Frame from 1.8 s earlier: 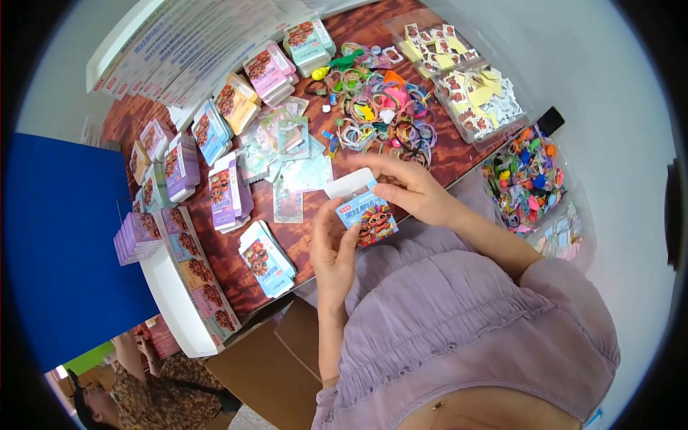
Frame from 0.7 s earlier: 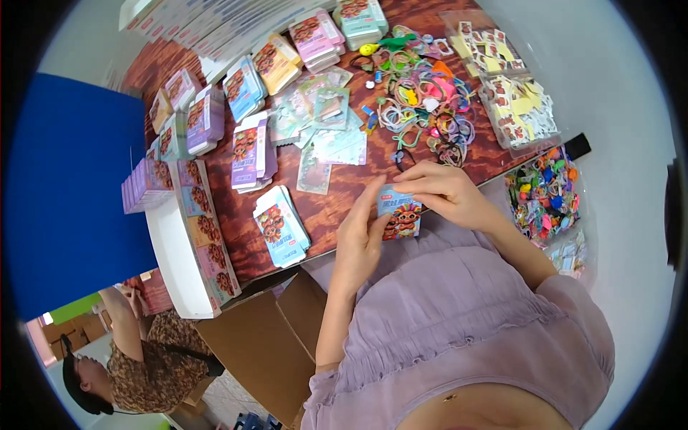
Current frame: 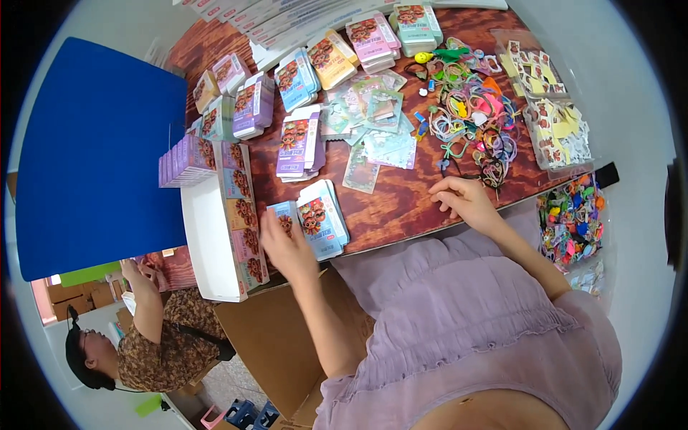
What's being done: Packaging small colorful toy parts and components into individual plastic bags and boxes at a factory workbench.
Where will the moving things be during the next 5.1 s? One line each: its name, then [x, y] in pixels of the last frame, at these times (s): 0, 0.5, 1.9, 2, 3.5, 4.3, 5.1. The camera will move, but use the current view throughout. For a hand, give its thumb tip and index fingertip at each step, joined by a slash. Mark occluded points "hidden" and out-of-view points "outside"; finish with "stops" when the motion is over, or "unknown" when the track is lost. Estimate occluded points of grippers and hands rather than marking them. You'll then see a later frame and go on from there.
light blue toy box: [319, 219] [320, 213] [412, 229] [412, 226] [442, 165] [410, 204] [412, 200]
left hand: [298, 223]/[274, 208] [343, 230]/[306, 214] [420, 241]/[413, 208] [418, 237]/[411, 205] [404, 174]/[387, 130] [390, 210]/[351, 164] [392, 207]/[378, 164]
right hand: [439, 196]/[431, 194] [436, 198]/[430, 197] [430, 218]/[428, 202] [431, 216]/[427, 199] [444, 145]/[444, 134] [407, 178]/[403, 171] [420, 183]/[412, 163]

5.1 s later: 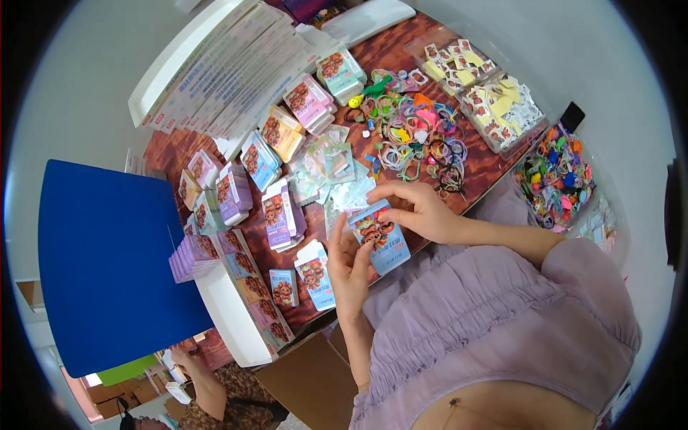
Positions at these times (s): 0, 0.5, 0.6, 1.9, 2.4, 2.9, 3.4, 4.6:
light blue toy box: [380, 235] [371, 222] [362, 222] [357, 231] [364, 228] [374, 226] [367, 230] [377, 226]
pale blue card in clear sleeve: hidden hidden [352, 173] [369, 182] [367, 212] hidden hidden hidden
pink hair tie: hidden hidden hidden hidden hidden hidden [430, 149] [390, 205]
left hand: [370, 245]/[345, 215] [362, 249]/[324, 223] [370, 249]/[327, 226] [370, 239]/[333, 223] [379, 238]/[345, 215] [390, 239]/[356, 219] [385, 242]/[350, 223] [395, 236]/[356, 217]
right hand: [385, 218]/[372, 204] [379, 193]/[372, 188] [375, 194]/[368, 194] [380, 163]/[379, 167] [378, 218]/[374, 215] [423, 137]/[416, 131] [422, 130]/[418, 128] [383, 205]/[386, 206]

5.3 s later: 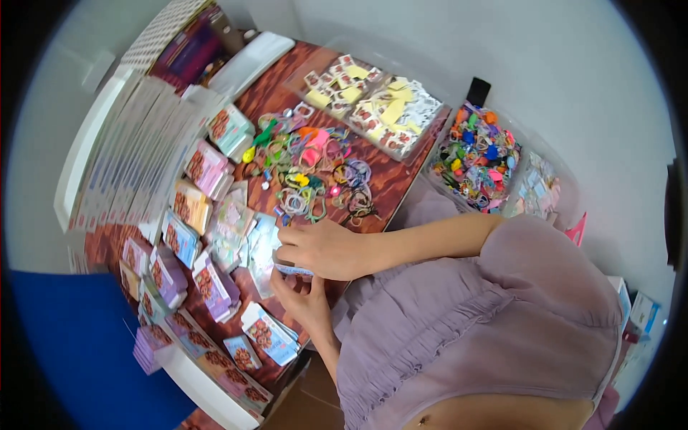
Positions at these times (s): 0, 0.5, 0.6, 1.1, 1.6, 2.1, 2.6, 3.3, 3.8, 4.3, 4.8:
light blue toy box: [294, 269] [313, 241] [318, 235] [323, 232] [317, 241] [318, 241] [318, 243] [328, 224] [317, 245] [311, 234] [314, 260]
small cartoon sticker: hidden hidden hidden hidden hidden hidden [423, 99] [345, 193] [315, 230] hidden hidden
left hand: [320, 270]/[280, 260] [335, 252]/[297, 239] [339, 249]/[300, 235] [345, 248]/[304, 229] [342, 254]/[302, 238] [336, 255]/[302, 239] [341, 256]/[303, 240] [342, 238]/[302, 222] [335, 247]/[297, 233] [336, 242]/[295, 235] [323, 270]/[286, 255]
right hand: [300, 262]/[294, 255] [416, 101]/[415, 102] [414, 103]/[411, 102] [404, 93]/[402, 91] [408, 76]/[409, 77] [432, 108]/[428, 106] [423, 100]/[425, 103] [349, 192]/[342, 191] [328, 230]/[312, 224] [335, 227]/[326, 218] [323, 236]/[314, 233]

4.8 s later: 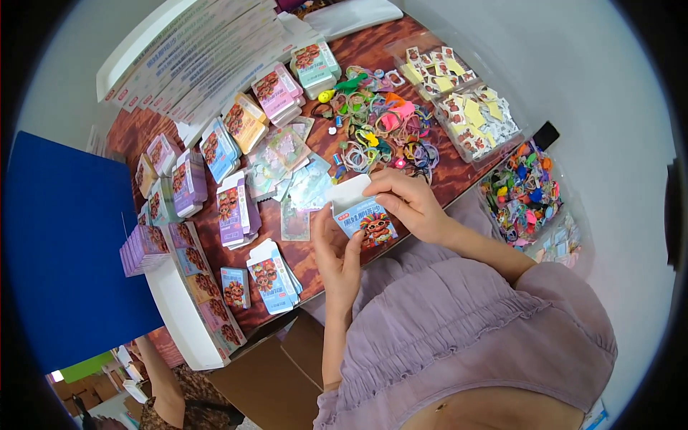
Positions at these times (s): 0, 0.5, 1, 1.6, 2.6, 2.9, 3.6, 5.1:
light blue toy box: [364, 219] [360, 231] [354, 239] [358, 261] [226, 279] stops
light blue toy box: [272, 277] [272, 277] [272, 277] [272, 277] [272, 277] [272, 277] [294, 253] [352, 245]
left hand: [360, 234]/[330, 205] [357, 241]/[323, 216] [353, 250]/[317, 219] [358, 265]/[341, 236] [232, 275]/[212, 265] [260, 231]/[228, 224] [315, 258]/[265, 246] [250, 285]/[203, 274]
right hand: [378, 200]/[370, 194] [365, 212]/[359, 209] [363, 220]/[354, 213] [369, 242]/[354, 237] [361, 229]/[355, 230] [360, 227]/[354, 228] [339, 239]/[333, 234] [356, 227]/[345, 225]

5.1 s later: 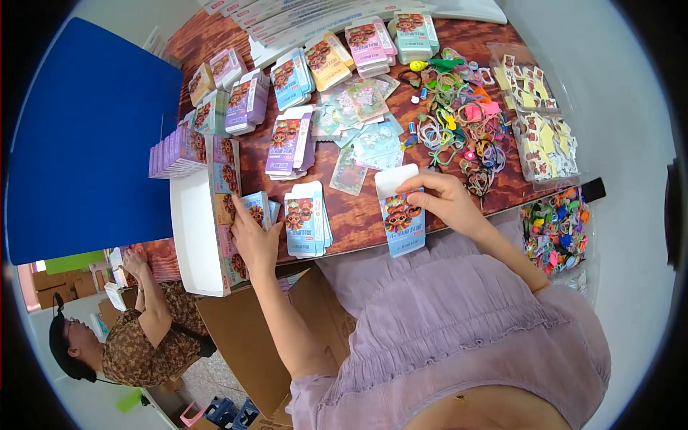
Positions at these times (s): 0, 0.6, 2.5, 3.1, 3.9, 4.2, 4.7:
light blue toy box: [402, 213] [409, 215] [430, 221] [426, 225] [339, 202] [355, 197] [365, 196]
pastel card in clear sleeve: [365, 100] [365, 100] [365, 100] [365, 100] [365, 100] [366, 97] [396, 158]
left hand: [275, 221]/[231, 196] [273, 219]/[247, 194] [400, 226]/[379, 189] [399, 226]/[393, 189] [366, 205]/[313, 183] [372, 211]/[332, 189] [374, 215]/[338, 184]
right hand: [411, 198]/[400, 191] [411, 202]/[403, 195] [416, 196]/[417, 192] [430, 207]/[418, 199] [346, 194]/[342, 191] [373, 106]/[382, 92] [406, 140]/[408, 142]

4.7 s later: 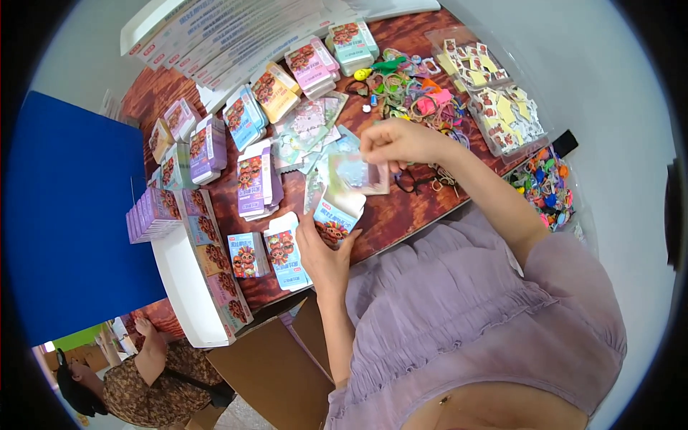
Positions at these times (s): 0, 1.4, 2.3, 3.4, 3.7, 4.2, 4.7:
light blue toy box: [337, 219] [348, 224] [352, 221] [355, 219] [360, 215] [361, 213] [352, 212]
light blue hair tie: hidden [399, 133] [367, 108] [369, 168] [369, 192] [371, 191] hidden
left hand: [354, 233]/[312, 212] [371, 240]/[333, 215] [376, 239]/[335, 215] [383, 226]/[338, 203] [385, 225]/[342, 203] [383, 223]/[339, 201] [376, 221]/[338, 201]
right hand: [366, 152]/[368, 154] [409, 134]/[416, 130] [365, 111]/[364, 106] [351, 196]/[343, 188] [371, 197]/[365, 183] [375, 206]/[378, 193] [372, 200]/[373, 187]

